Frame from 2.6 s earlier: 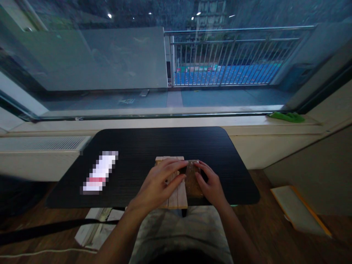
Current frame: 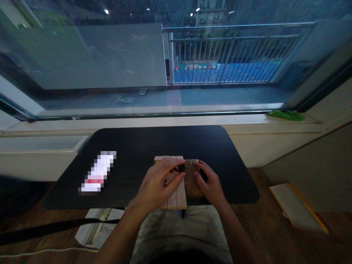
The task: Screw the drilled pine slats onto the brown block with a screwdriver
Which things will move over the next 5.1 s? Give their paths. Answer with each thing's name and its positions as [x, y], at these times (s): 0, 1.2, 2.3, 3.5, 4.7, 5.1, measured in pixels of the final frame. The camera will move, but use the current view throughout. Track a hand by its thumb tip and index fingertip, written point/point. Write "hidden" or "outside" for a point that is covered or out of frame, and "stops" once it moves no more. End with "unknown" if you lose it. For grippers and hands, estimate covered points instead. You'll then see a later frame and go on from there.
left hand: [181, 172]/[186, 163] [180, 174]/[188, 160] [182, 174]/[190, 160] [182, 175]/[191, 158] [184, 174]/[189, 162] [182, 174]/[190, 160]

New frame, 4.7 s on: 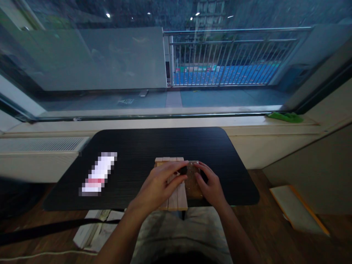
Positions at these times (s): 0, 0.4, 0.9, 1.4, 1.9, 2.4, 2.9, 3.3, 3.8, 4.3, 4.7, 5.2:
left hand: [184, 175]/[189, 163] [183, 175]/[190, 161] [182, 174]/[191, 159] [186, 175]/[189, 162] [182, 174]/[182, 162] [183, 175]/[186, 163] [183, 173]/[187, 162] [182, 174]/[188, 162] [185, 181]/[193, 168] [185, 175]/[192, 163] [188, 182]/[190, 177] [151, 170]/[151, 164]
right hand: [197, 173]/[193, 164] [196, 173]/[193, 165] [197, 173]/[193, 165] [196, 173]/[193, 165] [196, 173]/[193, 165] [197, 173]/[193, 165] [197, 173]/[193, 165] [196, 173]/[193, 165] [198, 176]/[194, 166] [199, 179]/[196, 168] [199, 181]/[188, 159] [187, 182]/[174, 172]

